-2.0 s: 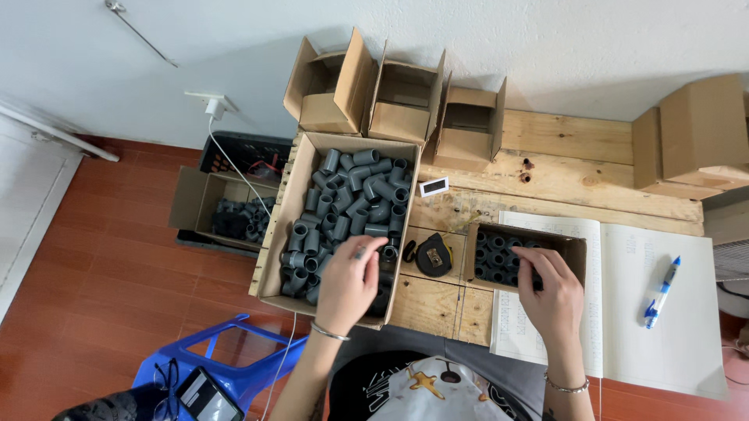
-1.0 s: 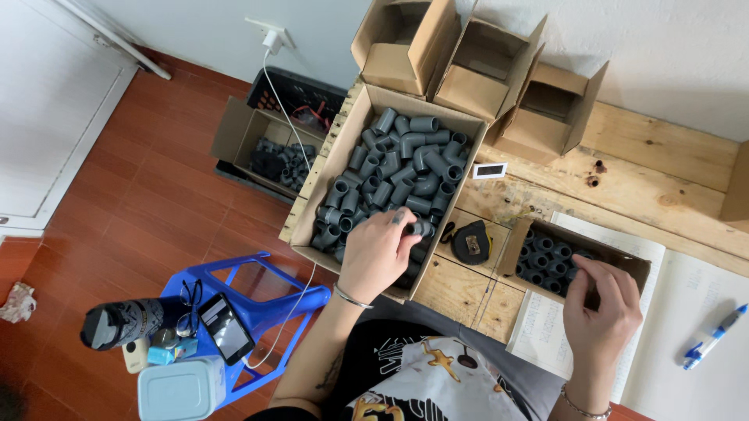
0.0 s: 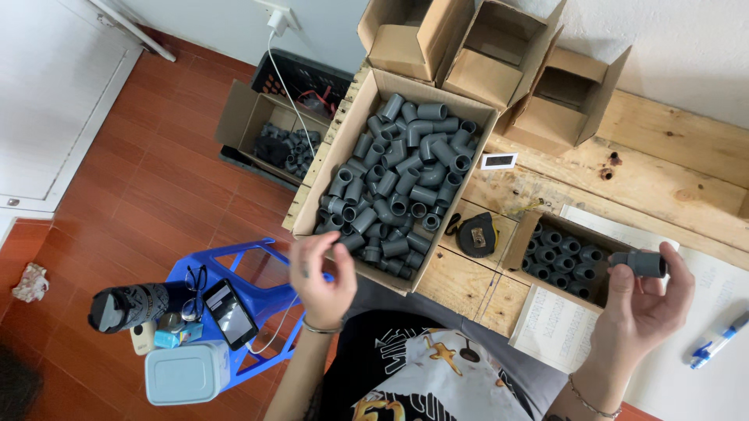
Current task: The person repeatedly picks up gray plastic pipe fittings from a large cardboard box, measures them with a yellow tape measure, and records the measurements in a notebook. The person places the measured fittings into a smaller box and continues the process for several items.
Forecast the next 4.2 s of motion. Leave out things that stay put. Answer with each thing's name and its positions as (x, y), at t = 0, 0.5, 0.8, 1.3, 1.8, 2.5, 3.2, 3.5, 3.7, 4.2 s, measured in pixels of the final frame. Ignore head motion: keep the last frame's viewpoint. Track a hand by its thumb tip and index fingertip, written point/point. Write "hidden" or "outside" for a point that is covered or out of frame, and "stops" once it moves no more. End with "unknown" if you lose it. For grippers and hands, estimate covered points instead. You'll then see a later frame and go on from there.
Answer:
gray plastic pipe fitting: (639, 263) (665, 269) (667, 271) (667, 270) (642, 266) (638, 263) (622, 230) (616, 226) (611, 227) (609, 229)
yellow and black tape measure: (476, 235) (476, 235) (476, 235) (476, 235) (476, 235) (485, 216) (540, 248) (532, 250) stops
left hand: (337, 245)/(335, 235) (247, 295)/(212, 298) (251, 296)/(212, 301) (242, 294)/(203, 296) (472, 259)/(474, 235) (498, 261)/(504, 208) (547, 282)/(571, 232) (538, 282)/(566, 234) (534, 286)/(564, 238) (531, 287)/(561, 238)
right hand: (623, 265)/(662, 250) (648, 269)/(689, 259) (651, 270)/(694, 261) (652, 269)/(694, 260) (623, 269)/(668, 256) (621, 268)/(653, 249) (601, 233)/(647, 216) (598, 233)/(642, 219) (593, 235)/(640, 220) (593, 238)/(637, 223)

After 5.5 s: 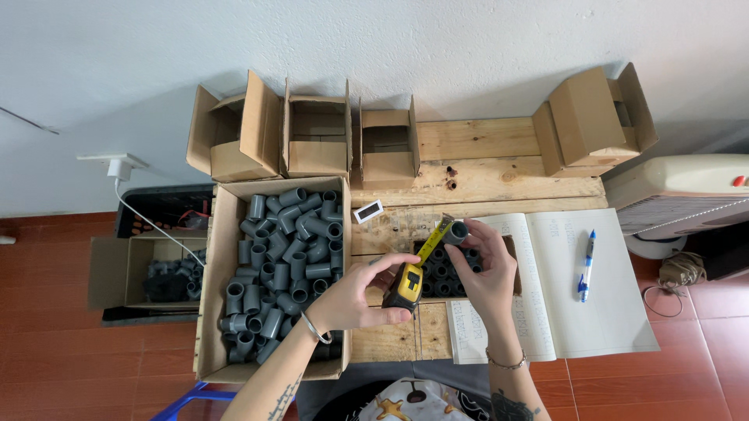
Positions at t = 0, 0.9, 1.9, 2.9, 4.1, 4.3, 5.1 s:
left hand: (412, 320)/(420, 259) (415, 328)/(424, 266) stops
right hand: (449, 248)/(468, 221) (449, 246)/(460, 220) (452, 245)/(464, 217) (470, 245)/(454, 225) (469, 245)/(456, 225) (464, 246)/(466, 225) (448, 249)/(469, 230)

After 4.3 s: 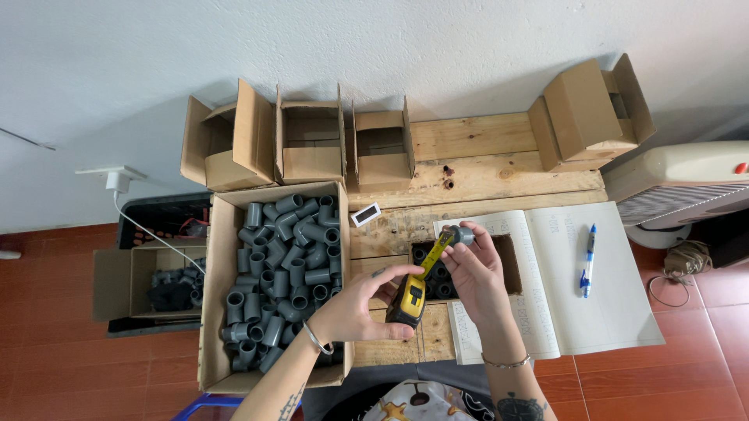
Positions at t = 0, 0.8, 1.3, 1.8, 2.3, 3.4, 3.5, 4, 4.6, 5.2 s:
gray plastic pipe fitting: (460, 236) (461, 241) (461, 242) (461, 242) (469, 236) (457, 241) (457, 241) (457, 241) (470, 233) (482, 245)
yellow and black tape measure: (408, 301) (410, 299) (410, 299) (409, 300) (410, 299) (408, 298) (408, 298) (408, 298) (393, 275) (380, 275)
left hand: (417, 342)/(424, 274) (418, 336)/(425, 269) (419, 335)/(425, 266) (418, 337)/(424, 269) (419, 339)/(426, 271) (419, 334)/(425, 270) (419, 334)/(425, 270) (420, 334)/(424, 268) (408, 304)/(400, 252) (397, 302)/(382, 271)
right hand: (462, 247)/(463, 225) (445, 251)/(467, 231) (446, 250)/(466, 232) (446, 251)/(467, 233) (456, 243)/(469, 223) (447, 250)/(462, 225) (447, 250)/(462, 225) (447, 250)/(462, 225) (467, 243)/(482, 228) (482, 253)/(487, 236)

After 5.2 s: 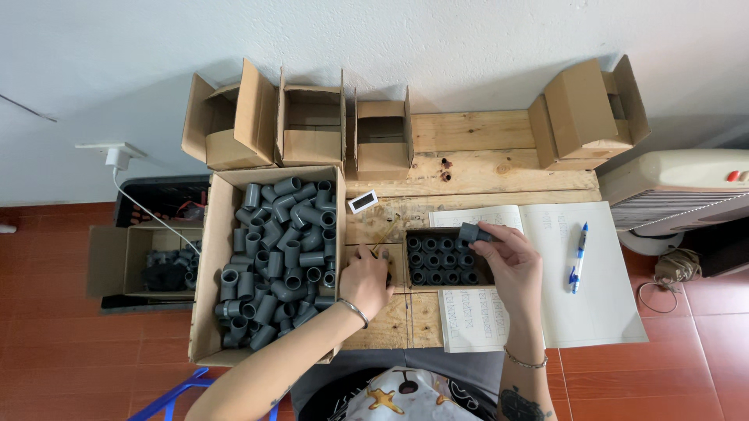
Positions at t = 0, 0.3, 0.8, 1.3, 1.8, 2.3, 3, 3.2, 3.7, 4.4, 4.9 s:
gray plastic pipe fitting: (475, 234) (474, 242) (494, 264) (491, 271) (489, 274) (487, 277) (482, 279) (482, 279) (489, 279) stops
blue and white pen: (578, 258) (578, 258) (578, 258) (578, 258) (578, 258) (578, 258) (578, 258) (578, 258) (585, 252) (594, 243) (600, 241)
left hand: (390, 290)/(377, 258) (400, 278)/(393, 246) (447, 303)/(455, 299) (449, 306)/(447, 317) (475, 281)/(466, 285) (474, 283)/(468, 279) (470, 287)/(465, 279) (471, 286)/(464, 279) (457, 259)/(450, 263) (451, 264)/(451, 251) (450, 265)/(450, 254)
right hand: (475, 242)/(481, 226) (485, 253)/(484, 232) (486, 270)/(495, 265) (482, 269)/(504, 274) (485, 277)/(501, 282) (490, 286)/(496, 280) (488, 287)/(499, 284) (489, 287)/(503, 285) (575, 234)/(584, 214) (588, 245)/(596, 226) (581, 231)/(577, 232)

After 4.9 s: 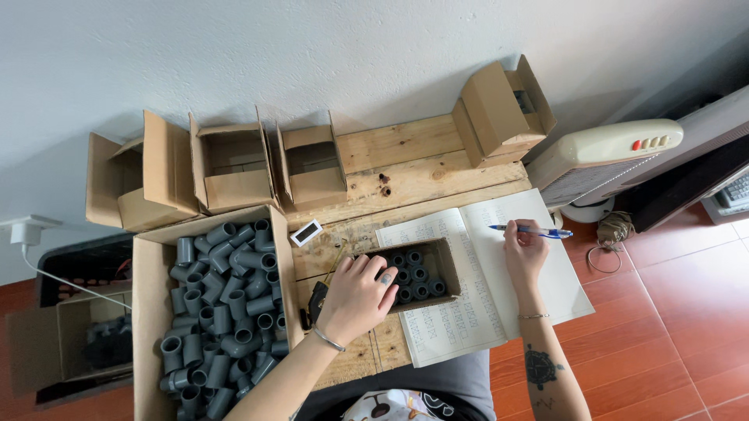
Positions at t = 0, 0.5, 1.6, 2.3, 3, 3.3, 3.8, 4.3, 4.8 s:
gray plastic pipe fitting: hidden hidden hidden hidden hidden hidden (298, 321) (405, 240) (403, 243)
yellow and black tape measure: (318, 302) (318, 302) (318, 302) (318, 302) (318, 302) (318, 302) (318, 302) (327, 292) (332, 278)
blue and white pen: (530, 230) (528, 232) (524, 247) stops
left hand: (394, 285)/(392, 274) (394, 286)/(393, 274) (390, 285)/(389, 277) (258, 294)/(260, 294) (276, 368)/(278, 362) (276, 374)/(278, 363) (305, 338)/(294, 317) (350, 313)/(333, 285) (346, 285)/(323, 248)
right hand: (513, 224)/(510, 225) (510, 226)/(507, 227) (542, 246)/(525, 232) (414, 277)/(399, 274) (415, 279)/(399, 279) (415, 280)/(399, 281) (338, 324)/(327, 298) (395, 254)/(400, 231) (392, 254)/(400, 228)

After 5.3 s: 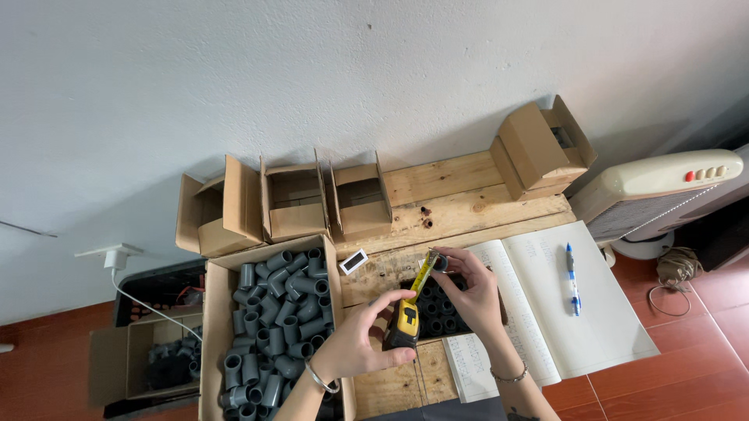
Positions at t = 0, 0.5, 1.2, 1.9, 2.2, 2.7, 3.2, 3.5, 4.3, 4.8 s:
right hand: (432, 272)/(436, 251) (431, 272)/(435, 250) (431, 273)/(436, 251) (431, 274)/(435, 252) (437, 271)/(438, 251) (445, 270)/(440, 254) (446, 270)/(440, 256) (445, 271)/(441, 256) (455, 263)/(436, 250) (459, 260)/(435, 257)

